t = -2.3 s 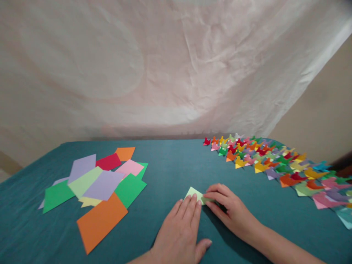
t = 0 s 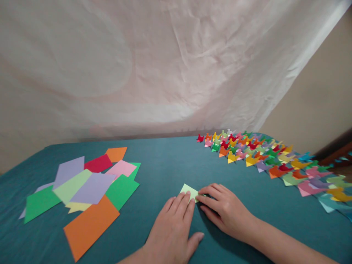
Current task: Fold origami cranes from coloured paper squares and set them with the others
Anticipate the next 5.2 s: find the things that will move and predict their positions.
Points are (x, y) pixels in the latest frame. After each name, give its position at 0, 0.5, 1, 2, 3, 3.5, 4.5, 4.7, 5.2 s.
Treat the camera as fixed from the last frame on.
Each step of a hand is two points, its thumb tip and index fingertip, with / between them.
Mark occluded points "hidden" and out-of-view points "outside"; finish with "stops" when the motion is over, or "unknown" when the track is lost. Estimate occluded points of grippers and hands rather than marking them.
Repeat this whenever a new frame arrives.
left hand: (202, 235)/(197, 203) (197, 221)/(199, 202) (198, 225)/(196, 203) (199, 228)/(196, 204) (193, 223)/(190, 209) (179, 230)/(175, 217) (179, 215)/(172, 216) (180, 197)/(173, 203) (185, 207)/(181, 192)
right hand: (205, 206)/(197, 203) (205, 207)/(195, 204) (203, 212)/(192, 203) (214, 205)/(209, 201) (202, 212)/(196, 203) (203, 212)/(196, 204) (215, 205)/(207, 205) (210, 202)/(199, 194) (193, 204)/(185, 180)

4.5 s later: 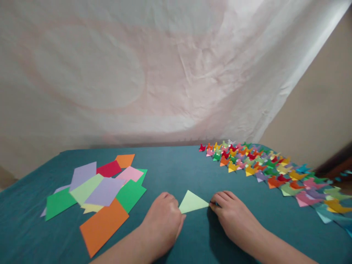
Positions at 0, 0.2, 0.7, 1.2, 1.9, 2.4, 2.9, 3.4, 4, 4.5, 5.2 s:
light green folded origami paper: (192, 202) (193, 201) (188, 201) (189, 200) (191, 192) (193, 192) (193, 190) (189, 190) (185, 193) (187, 193) (189, 192)
left hand: (185, 216)/(178, 218) (186, 200)/(178, 206) (189, 210)/(186, 197) (188, 210)/(188, 196) (183, 200)/(187, 193) (189, 204)/(191, 192) (187, 199)/(189, 188) (182, 192)/(188, 188) (177, 191)/(185, 185) (178, 193)/(185, 189) (184, 199)/(187, 199)
right hand: (217, 210)/(210, 210) (212, 206)/(202, 199) (196, 208)/(190, 185) (197, 206)/(192, 184) (203, 194)/(198, 194) (203, 195)/(197, 193) (204, 195)/(202, 189) (198, 200)/(194, 200) (198, 202)/(193, 201) (198, 196)/(191, 197) (201, 200)/(195, 199)

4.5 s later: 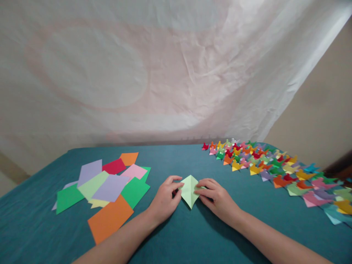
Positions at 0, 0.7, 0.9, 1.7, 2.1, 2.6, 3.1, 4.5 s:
left hand: (181, 190)/(188, 186) (187, 196)/(190, 197) (188, 197)/(190, 197) (192, 203)/(196, 191) (203, 221)/(201, 196) (205, 226)/(200, 196) (204, 225)/(200, 195) (196, 213)/(195, 191)
right hand: (201, 194)/(194, 195) (204, 197)/(198, 197) (200, 202)/(195, 197) (197, 189)/(202, 194) (197, 187)/(202, 192) (198, 186)/(202, 192) (200, 186)/(198, 185) (199, 196)/(189, 188)

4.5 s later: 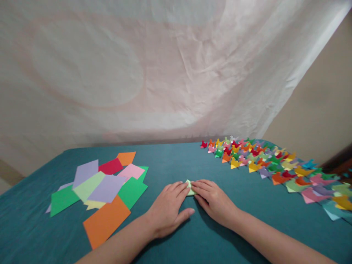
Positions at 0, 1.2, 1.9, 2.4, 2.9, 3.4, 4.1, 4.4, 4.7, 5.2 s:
right hand: (197, 196)/(187, 188) (196, 196)/(187, 189) (196, 196)/(188, 189) (200, 196)/(193, 194) (198, 204)/(191, 195) (197, 204)/(189, 195) (199, 208)/(192, 200) (198, 209)/(193, 198) (201, 210)/(200, 200) (209, 208)/(210, 200)

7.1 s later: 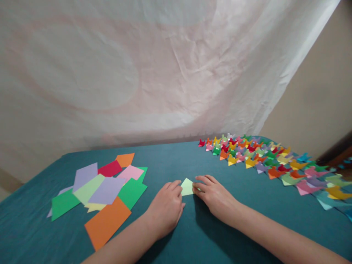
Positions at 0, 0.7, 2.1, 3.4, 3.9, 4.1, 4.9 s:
left hand: (185, 204)/(185, 201) (181, 206)/(178, 205) (184, 198)/(184, 198) (183, 197)/(186, 187) (183, 196)/(188, 195) (184, 193)/(188, 193) (181, 186)/(182, 182)
right hand: (198, 195)/(192, 192) (200, 195)/(194, 194) (198, 194)/(191, 185) (203, 188)/(196, 186) (203, 189)/(197, 189) (201, 188)/(197, 188) (199, 182)/(203, 189)

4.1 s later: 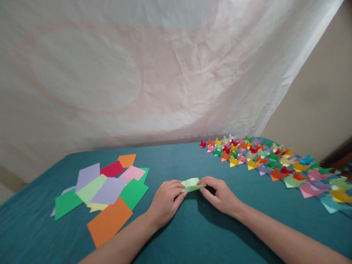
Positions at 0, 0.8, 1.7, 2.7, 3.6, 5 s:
left hand: (186, 194)/(190, 194) (183, 187)/(183, 183) (202, 226)/(199, 195) unknown
right hand: (203, 189)/(199, 189) (200, 183)/(205, 190) (201, 183)/(199, 179) (202, 184)/(199, 185) (203, 184)/(200, 184) (199, 192)/(195, 190)

